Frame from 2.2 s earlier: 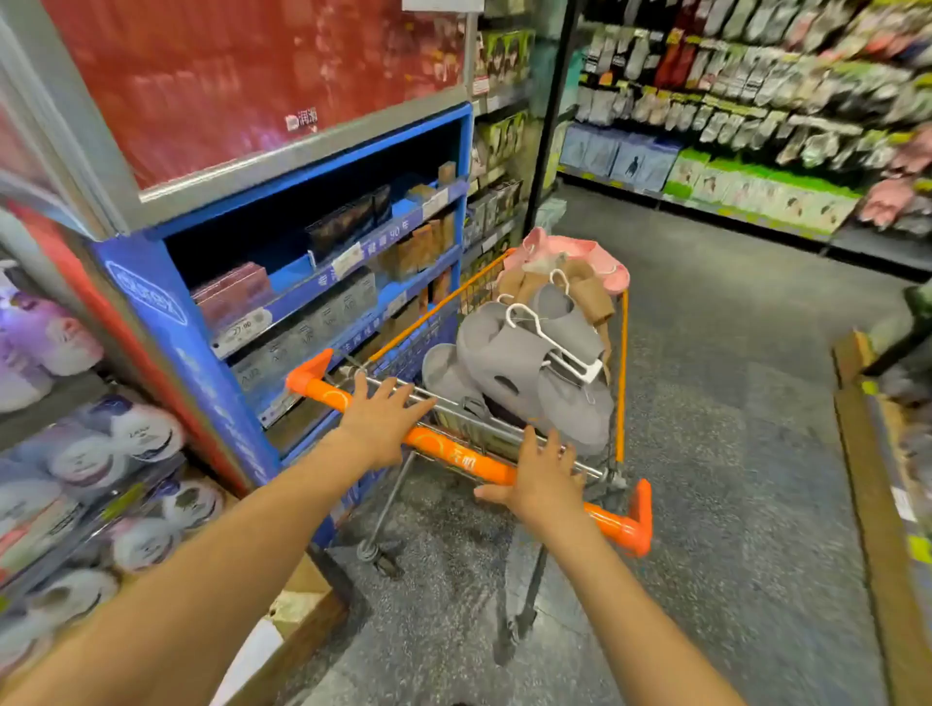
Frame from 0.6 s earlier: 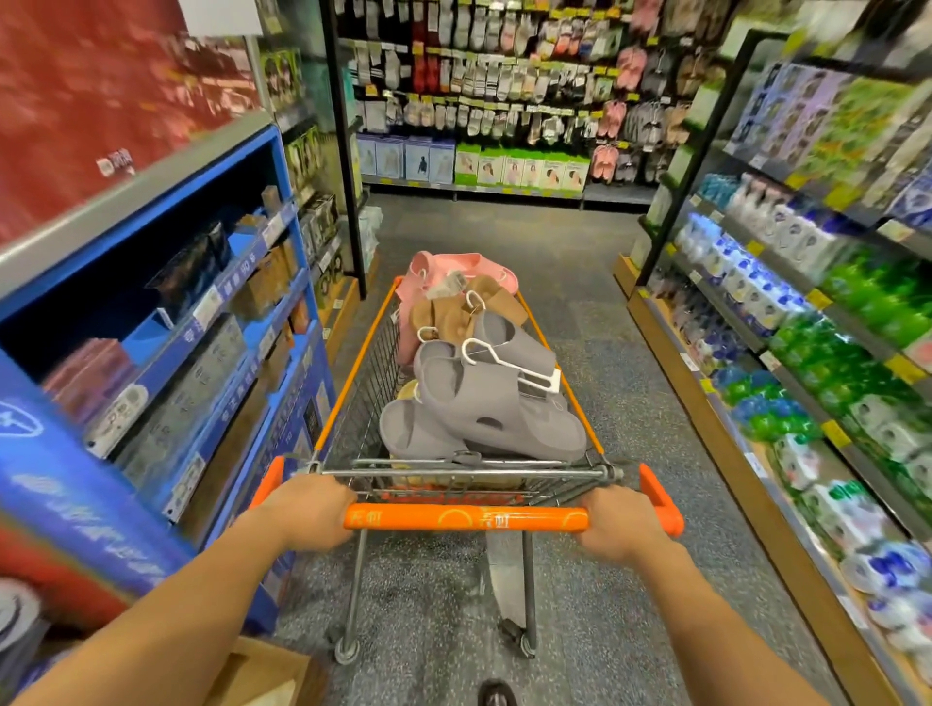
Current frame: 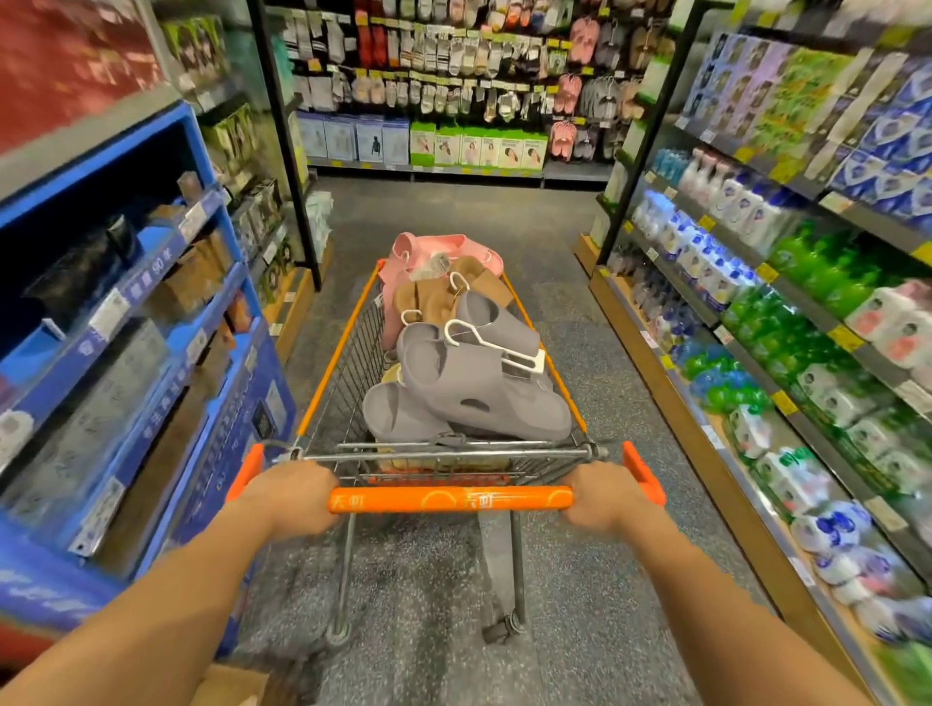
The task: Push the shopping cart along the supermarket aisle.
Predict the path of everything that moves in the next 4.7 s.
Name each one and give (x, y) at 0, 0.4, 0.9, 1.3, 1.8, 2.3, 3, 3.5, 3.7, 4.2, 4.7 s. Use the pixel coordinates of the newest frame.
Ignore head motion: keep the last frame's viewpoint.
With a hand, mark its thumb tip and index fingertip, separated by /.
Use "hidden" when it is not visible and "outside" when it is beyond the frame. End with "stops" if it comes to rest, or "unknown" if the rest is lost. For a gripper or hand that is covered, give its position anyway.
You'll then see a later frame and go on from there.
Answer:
shopping cart with orange handle: (437, 412) (494, 376) (533, 322) (536, 266) (530, 217) (532, 175) (519, 133) (520, 115) (522, 108) (530, 98) (545, 88)
left hand: (334, 509)/(313, 514) (394, 463)/(378, 468) (447, 395)/(433, 396) (461, 320)/(452, 323) (474, 253)/(467, 256) (484, 205)/(479, 207) (485, 155)/(480, 154) (488, 132)/(484, 129) (490, 123)/(487, 126) (500, 108)/(496, 109) (515, 98)/(512, 94)
right hand: (565, 506)/(583, 513) (606, 465)/(613, 467) (628, 392)/(641, 388) (611, 323)/(622, 315) (588, 260)/(599, 261) (580, 210)/(587, 203) (558, 163)/(565, 162) (551, 140)/(556, 136) (550, 131)/(554, 126) (549, 119)/(553, 120) (557, 110)/(560, 108)

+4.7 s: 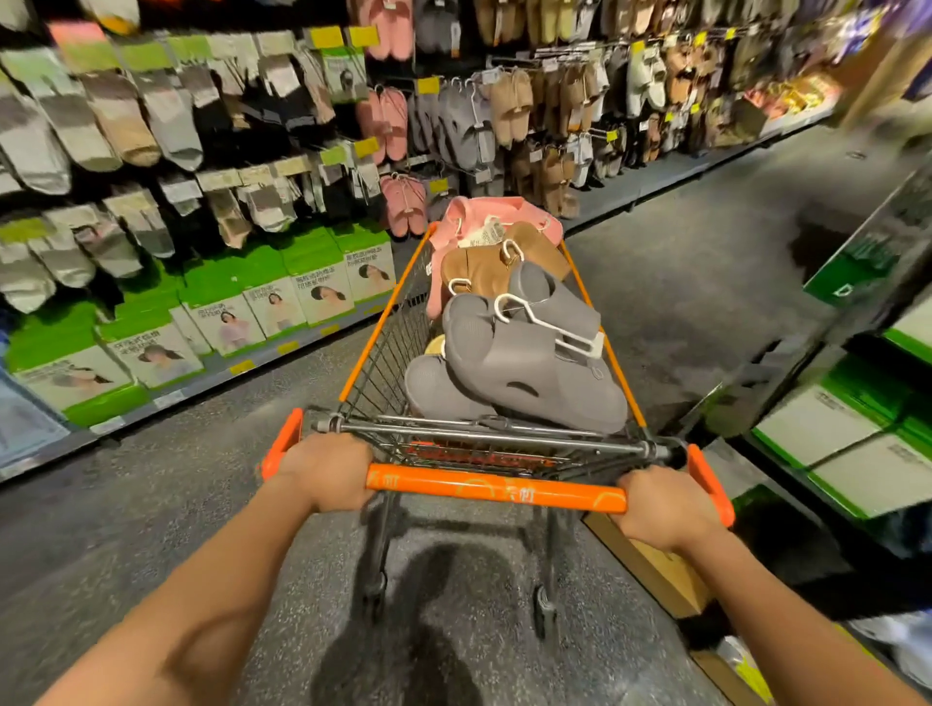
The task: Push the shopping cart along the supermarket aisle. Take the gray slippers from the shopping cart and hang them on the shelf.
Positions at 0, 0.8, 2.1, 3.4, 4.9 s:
shopping cart with orange handle: (492, 387) (572, 302) (703, 239) (721, 235) (729, 228)
left hand: (373, 480)/(351, 485) (467, 278)/(457, 274) (646, 170)/(644, 174) (663, 166)/(656, 165) (695, 18)/(693, 29)
right hand: (608, 505)/(635, 515) (620, 318)/(628, 329) (752, 213)/(750, 218) (761, 201)/(765, 203) (739, 24)/(741, 34)

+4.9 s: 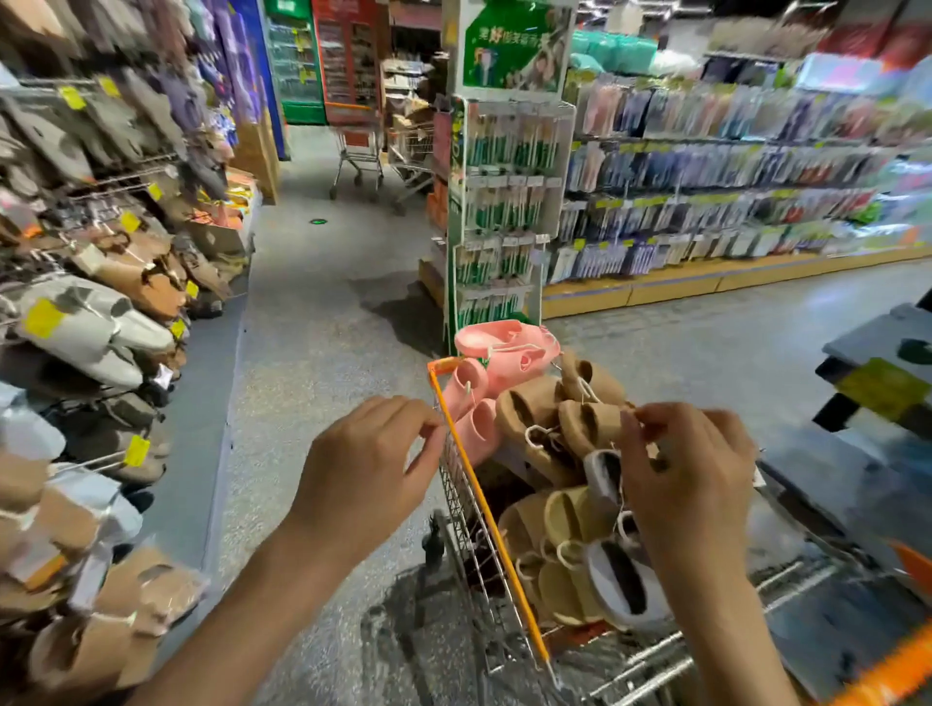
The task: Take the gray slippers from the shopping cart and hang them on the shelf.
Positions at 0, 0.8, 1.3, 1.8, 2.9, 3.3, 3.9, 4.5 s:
gray slippers on white hanger: (619, 517) (619, 517) (619, 517) (619, 517) (814, 418) outside hidden hidden
left hand: (440, 429)/(435, 438) (644, 378)/(645, 369) (698, 452)/(731, 436) (700, 477)/(720, 470) outside unknown
right hand: (630, 411)/(638, 422) (801, 417)/(800, 436) (747, 440)/(786, 459) (729, 436)/(727, 472) (931, 497)/(878, 445) outside unknown

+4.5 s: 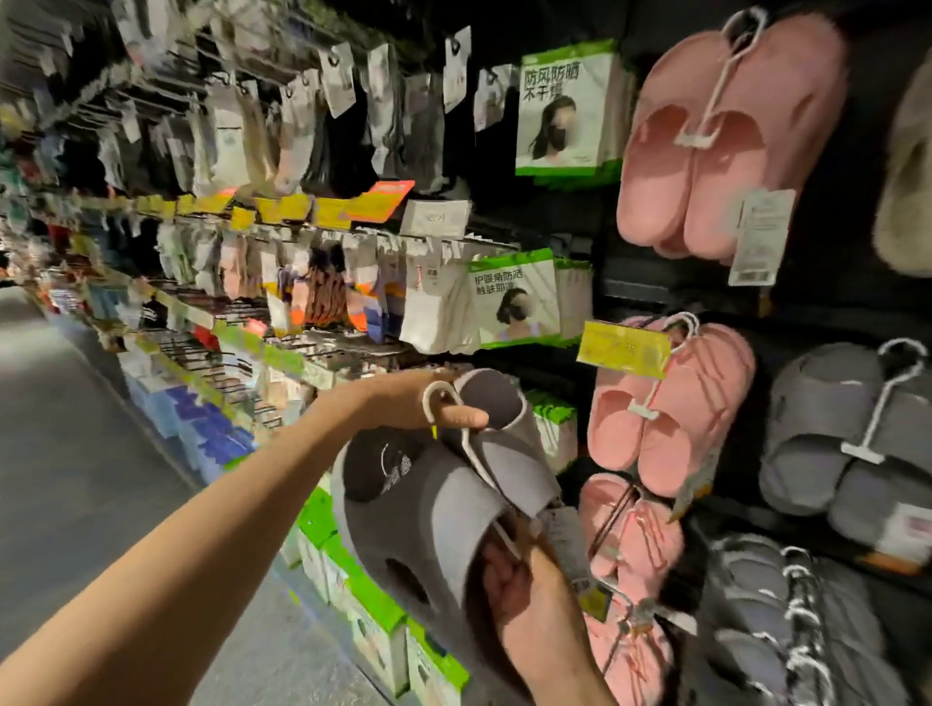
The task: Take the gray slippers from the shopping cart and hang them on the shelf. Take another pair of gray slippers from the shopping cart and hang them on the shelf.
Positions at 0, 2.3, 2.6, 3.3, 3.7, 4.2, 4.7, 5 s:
gray slippers on white hanger: (451, 509) (869, 443) (888, 432) (888, 454) stops
left hand: (494, 417)/(445, 425) (817, 369)/(827, 354) (830, 370)/(836, 340) outside unknown

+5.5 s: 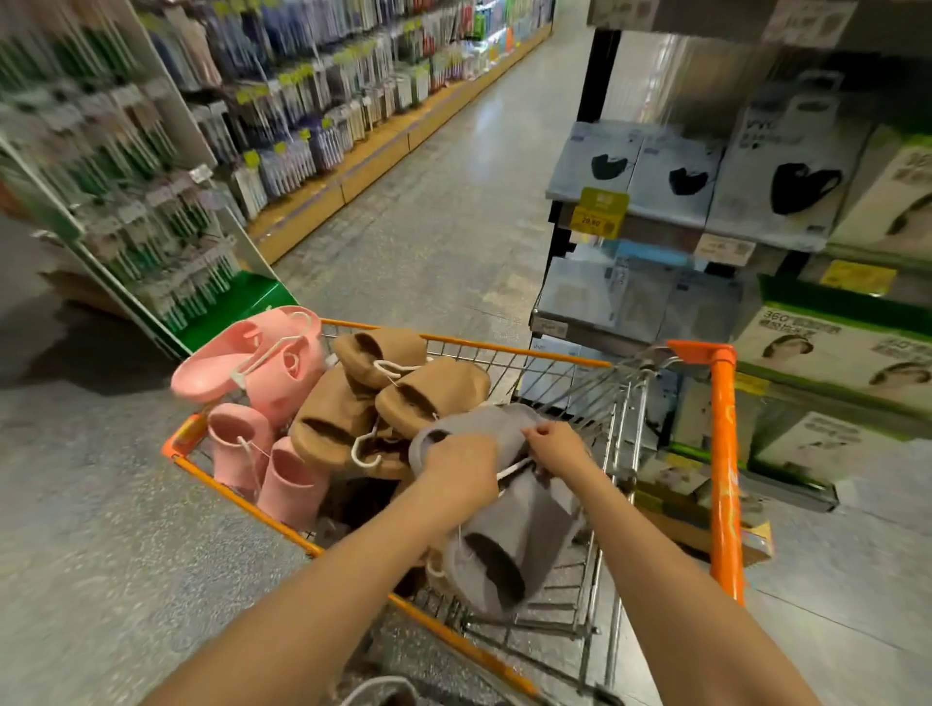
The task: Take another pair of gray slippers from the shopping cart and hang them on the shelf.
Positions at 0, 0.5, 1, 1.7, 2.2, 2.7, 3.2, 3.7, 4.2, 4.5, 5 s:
gray slippers on white hanger: (495, 498) (421, 473) outside hidden hidden hidden hidden hidden hidden hidden hidden
left hand: (486, 470)/(484, 452) (400, 343)/(409, 325) outside unknown
right hand: (525, 430)/(536, 451) (473, 434)/(476, 436) (65, 697)/(57, 671) unknown

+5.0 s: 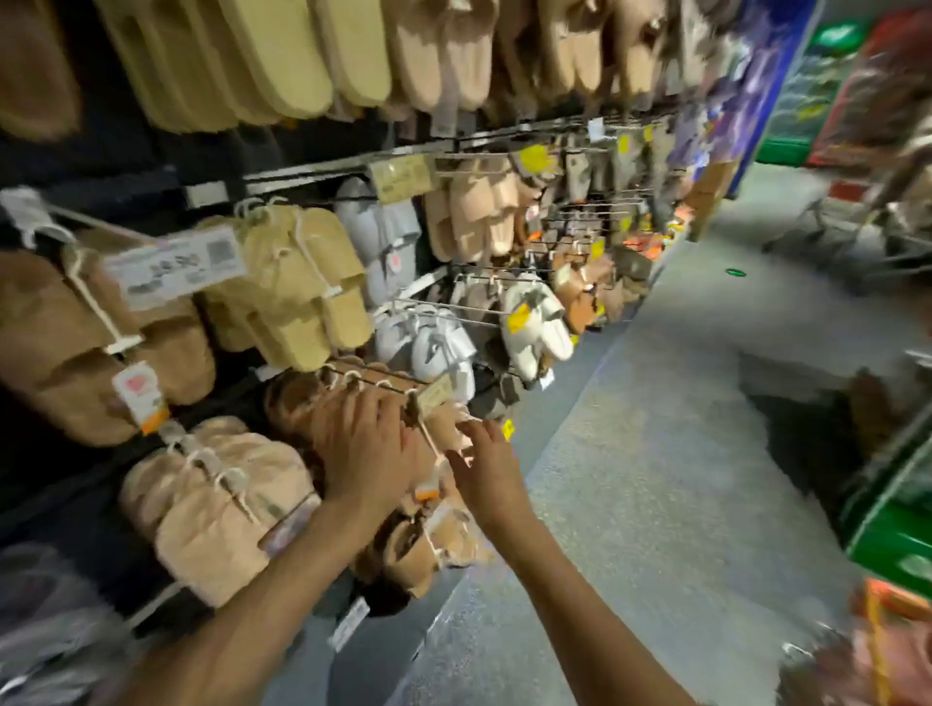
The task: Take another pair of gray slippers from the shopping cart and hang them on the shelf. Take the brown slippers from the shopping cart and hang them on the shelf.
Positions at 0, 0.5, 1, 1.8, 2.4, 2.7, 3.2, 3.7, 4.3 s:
brown slippers on white hanger: outside outside outside outside outside outside outside (778, 308) (493, 276)
left hand: (398, 429)/(399, 421) (926, 583)/(895, 581) outside outside outside outside outside (897, 197)/(873, 212) (540, 176)/(538, 197)
right hand: (449, 451)/(451, 426) outside outside outside outside outside outside (787, 357)/(789, 349) (512, 325)/(513, 319)

